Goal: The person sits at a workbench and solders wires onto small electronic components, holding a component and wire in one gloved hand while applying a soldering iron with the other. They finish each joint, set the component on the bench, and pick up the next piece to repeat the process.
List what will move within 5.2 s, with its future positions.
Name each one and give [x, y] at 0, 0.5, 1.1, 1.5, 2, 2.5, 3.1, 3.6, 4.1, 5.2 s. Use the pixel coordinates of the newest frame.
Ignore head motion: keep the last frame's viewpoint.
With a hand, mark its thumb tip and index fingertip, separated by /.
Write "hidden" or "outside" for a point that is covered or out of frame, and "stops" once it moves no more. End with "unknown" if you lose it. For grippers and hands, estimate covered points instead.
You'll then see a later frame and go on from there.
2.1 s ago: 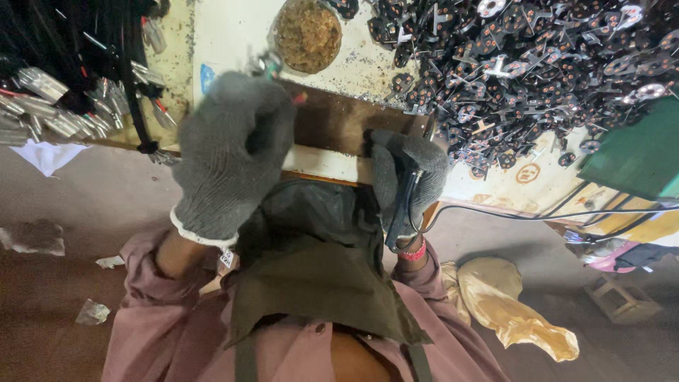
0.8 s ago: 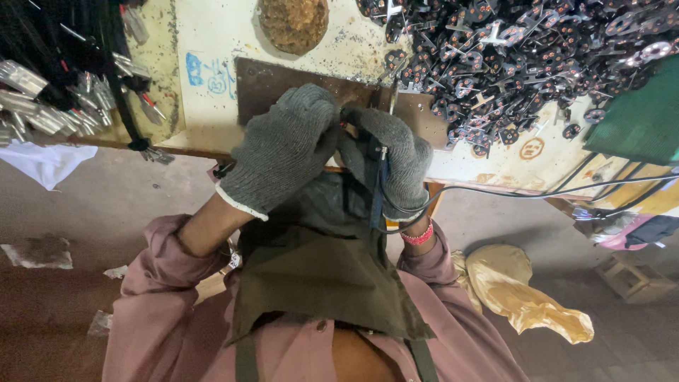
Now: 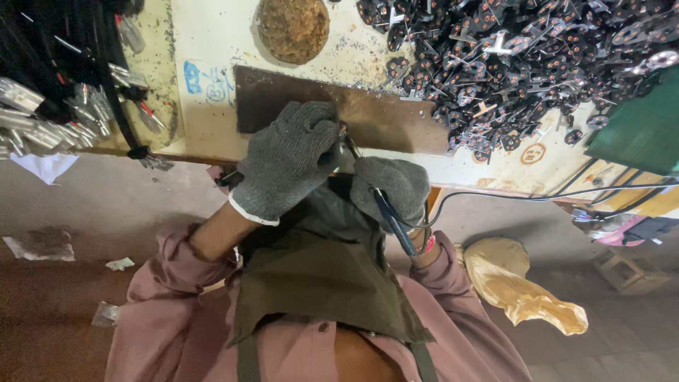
blue-handled soldering iron: [380, 197] [384, 191] [387, 193] [393, 187] [383, 193] [405, 178] [408, 149] [449, 193] [408, 183] [417, 167]
black sleeved cable with colored wires: [228, 178] [230, 176] [231, 178] [232, 178] [230, 178] [230, 179] [206, 176] [205, 179] [236, 177] hidden
small black disc component with metal tab: [342, 128] [347, 128] [346, 126] [348, 132] [346, 126] [346, 126] [314, 114] [313, 116] [349, 134] hidden
left hand: [336, 147]/[336, 130] [337, 135]/[333, 121] [340, 143]/[336, 122] [338, 142]/[332, 127] [336, 140]/[332, 128] [337, 136]/[331, 124] [304, 120]/[297, 119] [305, 126]/[299, 121] [339, 147]/[336, 133] [167, 46]/outside
right hand: [352, 185]/[362, 169] [357, 181]/[366, 163] [357, 187]/[365, 165] [359, 183]/[367, 160] [358, 188]/[365, 162] [409, 186]/[391, 162] [386, 127]/[391, 106] [422, 159]/[426, 146] [384, 165]/[389, 160] [404, 140]/[413, 124]

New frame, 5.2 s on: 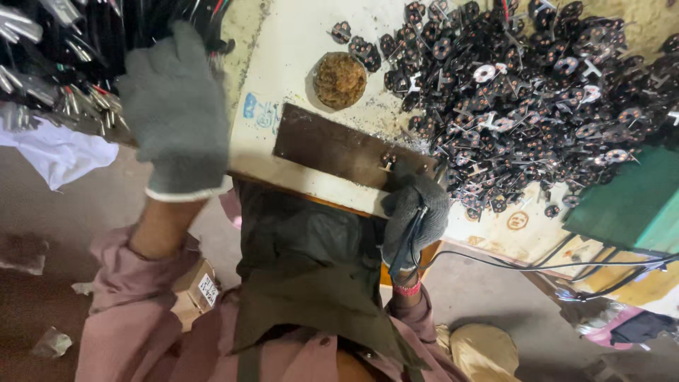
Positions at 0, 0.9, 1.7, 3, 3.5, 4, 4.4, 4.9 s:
blue-handled soldering iron: [418, 221] [400, 221] [402, 238] [403, 230] [401, 232] [408, 227] [414, 216] [396, 209]
small black disc component with metal tab: [388, 162] [388, 162] [388, 162] [388, 162] [388, 162] [388, 162] [388, 162] [368, 166]
black sleeved cable with colored wires: hidden [365, 188] [351, 195] [352, 203] [348, 202] [355, 204] [217, 176] [340, 163]
left hand: [240, 87]/[218, 50] [344, 208]/[343, 197] [338, 198]/[341, 184] [338, 204]/[338, 192] [340, 206]/[341, 194] [344, 210]/[347, 202] [318, 111]/[312, 114] [326, 169]/[322, 162]
right hand: [409, 195]/[418, 183] [389, 199]/[392, 199] [367, 206]/[402, 200] [359, 211]/[388, 192] [362, 210]/[375, 196] [363, 211]/[390, 198] [386, 187]/[417, 181] [367, 183]/[390, 170]

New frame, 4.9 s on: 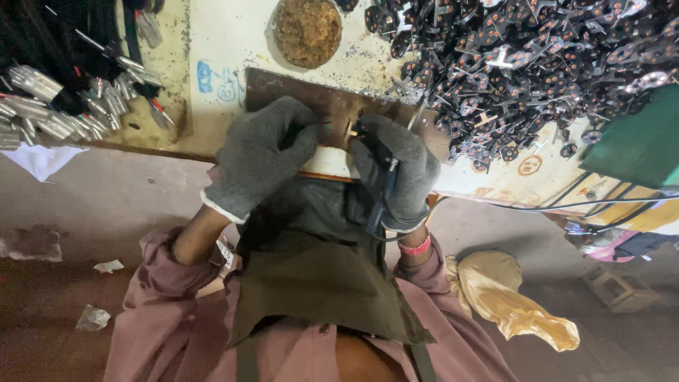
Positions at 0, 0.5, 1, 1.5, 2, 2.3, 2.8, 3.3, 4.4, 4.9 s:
blue-handled soldering iron: [393, 170] [391, 196] [393, 200] [388, 200] [390, 195] [392, 196] [389, 198] [388, 199] [381, 159] [360, 187]
black sleeved cable with colored wires: [324, 123] [225, 181] [227, 181] [230, 180] [228, 181] [228, 180] [229, 182] [229, 182] [224, 181] [240, 175]
left hand: [308, 132]/[303, 125] [342, 139]/[336, 135] [342, 144]/[337, 139] [345, 152]/[340, 143] [348, 140]/[344, 133] [346, 143]/[346, 134] [345, 143]/[343, 138] [343, 145]/[346, 136] [340, 147]/[333, 136] [343, 129]/[331, 127]
right hand: [356, 142]/[380, 126] [387, 191]/[385, 173] [378, 189]/[380, 173] [372, 188]/[379, 172] [368, 181]/[378, 166] [368, 185]/[377, 172] [373, 183]/[379, 173] [375, 183]/[377, 176] [362, 143]/[381, 125] [347, 174]/[355, 158]

